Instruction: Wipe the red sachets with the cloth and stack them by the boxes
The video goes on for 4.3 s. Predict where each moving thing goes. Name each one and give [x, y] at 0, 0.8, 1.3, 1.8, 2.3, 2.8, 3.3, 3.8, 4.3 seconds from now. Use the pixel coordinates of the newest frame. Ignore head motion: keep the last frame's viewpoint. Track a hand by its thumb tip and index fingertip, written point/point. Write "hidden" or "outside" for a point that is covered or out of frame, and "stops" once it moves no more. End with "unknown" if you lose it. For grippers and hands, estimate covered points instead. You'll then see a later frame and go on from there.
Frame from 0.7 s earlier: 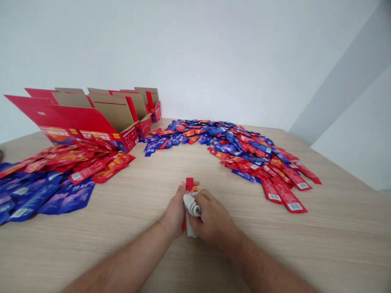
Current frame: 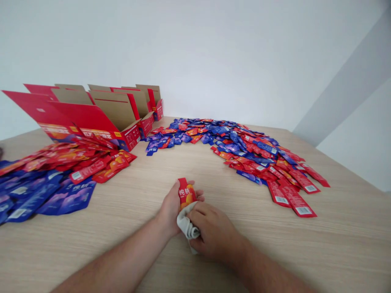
light grey folded cloth: [188, 224] [218, 193] [195, 220] [223, 188] [219, 194] [217, 195] [217, 193] [214, 194] [207, 205]
red sachet: [186, 197] [198, 204] [194, 195] [206, 193] [132, 175] hidden hidden hidden hidden
red sachet: hidden hidden hidden hidden hidden hidden hidden [230, 157] [187, 176]
left hand: [183, 182]/[195, 184] [210, 200]/[208, 196] [188, 186]/[202, 188] [205, 195]/[210, 204] [123, 183]/[129, 184] [92, 184]/[88, 177] [179, 184]/[178, 172] [227, 163]/[227, 164] [186, 158]/[186, 158]
right hand: [194, 232]/[188, 225] [214, 194]/[216, 191] [197, 221]/[192, 215] [219, 187]/[226, 191] [214, 193]/[222, 194] [214, 193]/[220, 196] [216, 190]/[217, 192] [216, 191]/[215, 191] [208, 203]/[208, 202]

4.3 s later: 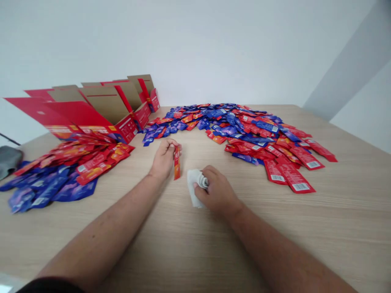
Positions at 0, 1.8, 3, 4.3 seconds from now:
light grey folded cloth: [196, 186] [194, 201] [193, 193] [191, 188]
right hand: [197, 184]/[197, 183] [192, 202]/[192, 201] [193, 192]/[194, 190] [190, 192]/[188, 186]

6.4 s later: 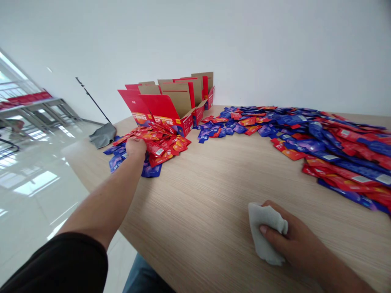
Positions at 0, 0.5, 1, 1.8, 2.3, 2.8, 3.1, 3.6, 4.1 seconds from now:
light grey folded cloth: [265, 230] [264, 229] [275, 212] [271, 208] [274, 203] [307, 200] [289, 209] [298, 200] [300, 203]
red sachet: hidden hidden hidden hidden [257, 202] [291, 231] [283, 227] [198, 153] [149, 137]
right hand: [259, 227]/[259, 224] [259, 228]/[258, 223] [275, 211]/[271, 205] [272, 210]/[269, 202] [275, 208]/[273, 196] [300, 200]/[291, 191] [291, 210]/[290, 207] [296, 198]/[301, 199] [296, 199]/[298, 198]

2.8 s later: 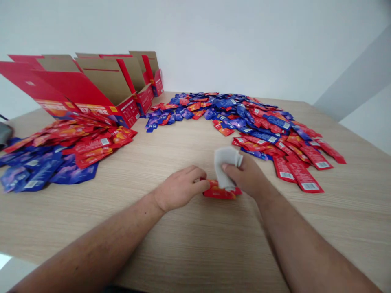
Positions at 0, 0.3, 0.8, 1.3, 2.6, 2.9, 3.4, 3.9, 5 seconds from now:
light grey folded cloth: [226, 165] [221, 176] [227, 167] [229, 169] [210, 181] [208, 181] [214, 160] [215, 172] [238, 159]
red sachet: [219, 191] [213, 191] [135, 143] [69, 134] hidden hidden hidden hidden hidden
red sachet: hidden hidden hidden hidden [262, 143] [239, 136] [200, 171] [204, 179] [213, 175]
left hand: [201, 186]/[206, 189] [198, 183]/[202, 185] [104, 149]/[112, 148] [65, 142]/[72, 143] [253, 145]/[252, 145] [227, 132]/[226, 135] [200, 168]/[193, 169] [201, 185]/[202, 182] [202, 183]/[201, 174]
right hand: [221, 166]/[218, 161] [222, 176]/[222, 174] [226, 166]/[229, 166] [226, 167]/[228, 166] [210, 179]/[208, 171] [209, 182]/[207, 176] [214, 164]/[215, 158] [216, 171]/[215, 168] [241, 160]/[242, 158]

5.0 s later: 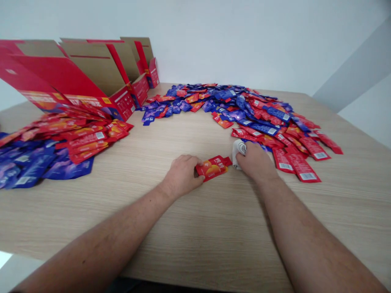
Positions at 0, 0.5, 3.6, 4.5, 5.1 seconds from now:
light grey folded cloth: [238, 151] [234, 153] [228, 154] stops
red sachet: [213, 168] [210, 177] hidden hidden hidden
red sachet: hidden hidden [246, 133] [248, 134] [211, 135]
left hand: [202, 175]/[201, 167] [201, 181]/[201, 181] [181, 130]/[180, 126] [237, 134]/[238, 134] [203, 139]/[200, 136]
right hand: [240, 152]/[242, 150] [235, 153]/[236, 154] [230, 153]/[231, 152] [229, 152]/[230, 150] [228, 156]/[229, 154]

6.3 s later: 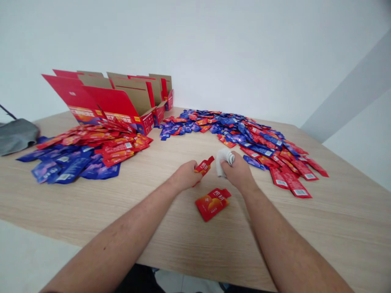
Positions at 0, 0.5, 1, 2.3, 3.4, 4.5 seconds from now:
light grey folded cloth: [224, 160] [207, 172] [208, 173] [229, 164] [228, 168] [228, 162]
red sachet: [203, 167] [199, 187] [198, 184] [150, 152] [97, 128] hidden
red sachet: [212, 204] [212, 204] [212, 204] [212, 204] [212, 204] [203, 172]
left hand: [201, 177]/[200, 174] [203, 165]/[212, 170] [198, 161]/[214, 171] [155, 152]/[155, 147] [97, 128]/[98, 127] [206, 177]/[207, 167]
right hand: [223, 160]/[223, 160] [209, 175]/[206, 168] [209, 175]/[207, 169] [226, 162]/[231, 167] [223, 165]/[227, 168] [225, 161]/[227, 161]

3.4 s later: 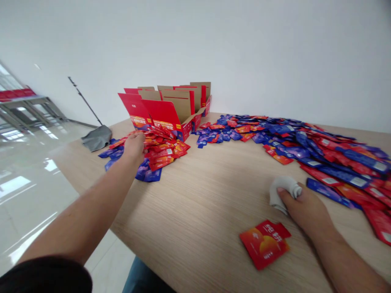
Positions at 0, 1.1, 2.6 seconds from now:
light grey folded cloth: [283, 192] [287, 186] [256, 205]
red sachet: [265, 243] [251, 194] [249, 208]
left hand: [148, 134]/[149, 133] [253, 201]/[254, 187] [252, 186]/[258, 193]
right hand: [276, 187]/[281, 191] [283, 185]/[285, 184] [255, 204]/[253, 197]

